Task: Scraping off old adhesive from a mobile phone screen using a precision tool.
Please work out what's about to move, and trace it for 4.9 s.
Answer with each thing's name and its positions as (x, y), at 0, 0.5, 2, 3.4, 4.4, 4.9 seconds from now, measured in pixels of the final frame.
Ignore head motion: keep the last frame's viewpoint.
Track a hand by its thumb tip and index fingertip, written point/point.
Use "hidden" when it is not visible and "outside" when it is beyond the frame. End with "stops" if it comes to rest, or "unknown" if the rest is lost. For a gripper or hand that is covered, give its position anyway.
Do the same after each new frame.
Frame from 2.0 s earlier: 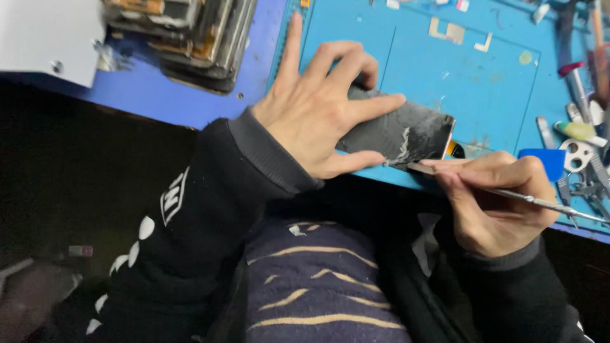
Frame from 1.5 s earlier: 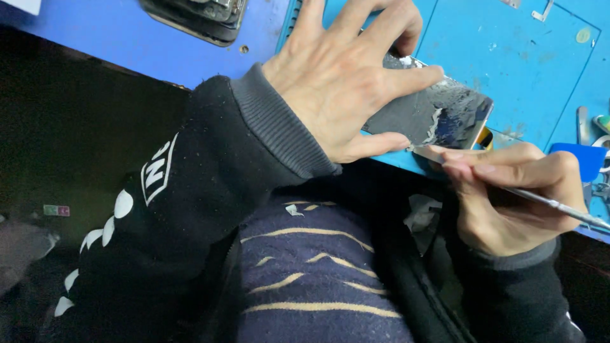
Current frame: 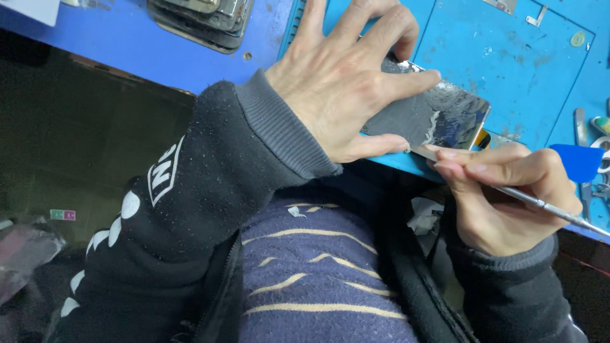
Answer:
metal precision scraper tool: (513, 192) (513, 195) (506, 200) (524, 198) (520, 189) (527, 188)
right hand: (456, 159)/(487, 176) (456, 158)/(495, 179) (444, 162)/(484, 179) (458, 156)/(493, 173) (457, 153)/(496, 171) (464, 156)/(500, 171)

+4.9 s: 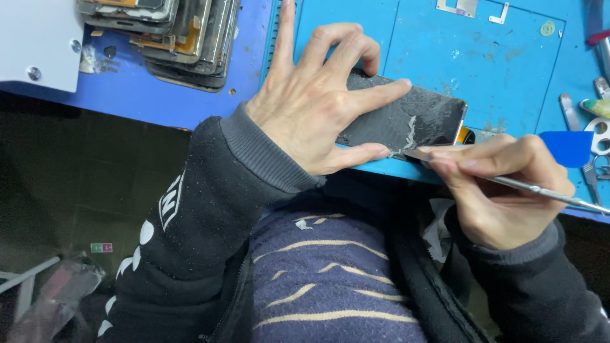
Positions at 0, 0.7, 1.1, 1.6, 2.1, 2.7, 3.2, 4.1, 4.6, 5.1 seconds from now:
metal precision scraper tool: (508, 182) (505, 184) (509, 184) (512, 185) (522, 196) (491, 202) (500, 198) (506, 203) (513, 192) (500, 186)
left hand: (383, 156)/(402, 85) (384, 154)/(401, 84) (383, 156)/(401, 83) (384, 157)/(402, 84) (383, 160)/(408, 83) (377, 168)/(403, 92) (377, 168)/(402, 94) (382, 166)/(405, 91) (385, 156)/(399, 86) (386, 151)/(399, 78)
right hand: (445, 156)/(480, 168) (441, 158)/(477, 170) (443, 155)/(481, 167) (447, 157)/(484, 169) (443, 164)/(470, 179) (427, 174)/(451, 183) (433, 171)/(461, 185) (437, 170)/(464, 182) (441, 159)/(474, 173) (438, 155)/(470, 166)

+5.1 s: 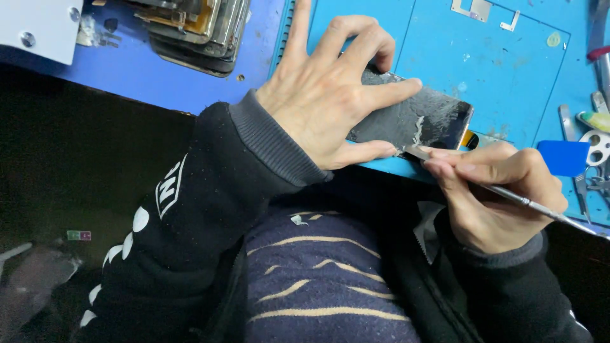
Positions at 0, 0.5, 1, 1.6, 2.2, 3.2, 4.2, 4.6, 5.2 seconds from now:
metal precision scraper tool: (502, 191) (501, 189) (503, 193) (519, 201) (482, 204) (540, 193) (524, 197) (522, 190) (527, 199)
left hand: (390, 153)/(407, 80) (390, 154)/(407, 82) (388, 155)/(406, 84) (390, 159)/(414, 83) (384, 172)/(412, 98) (392, 172)/(422, 99) (395, 167)/(429, 92) (395, 166)/(429, 94) (395, 171)/(425, 95)
right hand: (441, 159)/(473, 171) (437, 158)/(474, 171) (441, 160)/(477, 174) (450, 166)/(470, 186) (419, 176)/(443, 185) (483, 166)/(524, 169) (457, 174)/(484, 174) (460, 172)/(490, 170) (462, 176)/(486, 177)

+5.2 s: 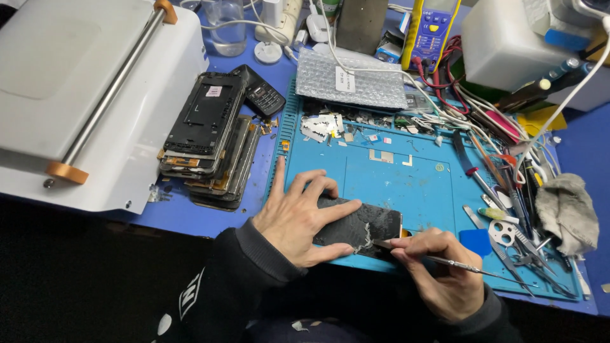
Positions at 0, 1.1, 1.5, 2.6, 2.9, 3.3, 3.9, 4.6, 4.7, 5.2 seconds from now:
metal precision scraper tool: (443, 261) (428, 252) (428, 252) (421, 257) (421, 256) (429, 257) stops
left hand: (349, 254)/(354, 203) (342, 251)/(341, 204) stops
right hand: (400, 252)/(411, 249) (391, 241)/(413, 243) (390, 241)/(412, 245) (383, 245)/(407, 249) (383, 245)/(405, 250) (388, 245)/(409, 245) stops

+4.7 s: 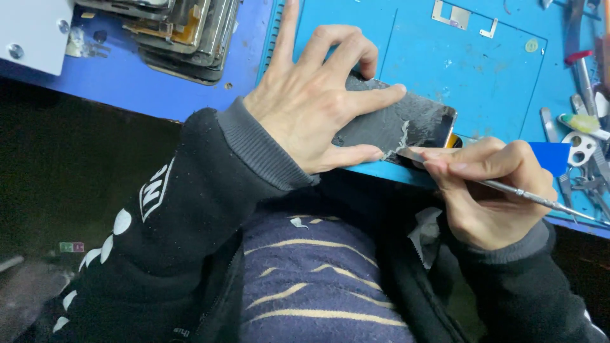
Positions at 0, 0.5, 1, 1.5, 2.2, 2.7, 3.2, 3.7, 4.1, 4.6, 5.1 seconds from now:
metal precision scraper tool: (500, 187) (506, 186) (511, 186) (505, 188) (512, 187) (500, 186) (502, 190) (515, 194) (509, 189) (515, 189) (507, 188)
left hand: (378, 158)/(397, 90) (377, 158)/(394, 90) (377, 158)/(395, 89) (377, 157)/(393, 90) (376, 156)/(402, 85) (382, 161)/(408, 88) (380, 164)/(407, 92) (382, 163)/(411, 89) stops
right hand: (437, 159)/(471, 168) (441, 155)/(476, 166) (443, 156)/(478, 169) (439, 155)/(473, 168) (439, 159)/(469, 179) (440, 161)/(459, 173) (442, 166)/(466, 179) (451, 166)/(478, 182) (448, 162)/(470, 177) (449, 161)/(474, 174) (443, 162)/(466, 175)

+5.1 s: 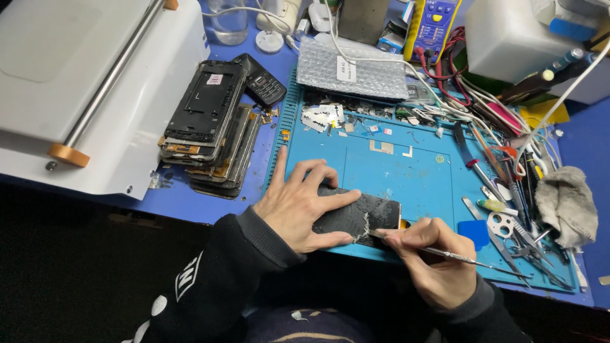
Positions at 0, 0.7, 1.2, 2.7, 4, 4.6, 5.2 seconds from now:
metal precision scraper tool: (439, 252) (443, 249) (443, 249) (428, 249) stops
right hand: (393, 240)/(410, 247) (396, 237)/(412, 244) (391, 236)/(409, 243) (386, 235)/(408, 242) (383, 238)/(406, 243) stops

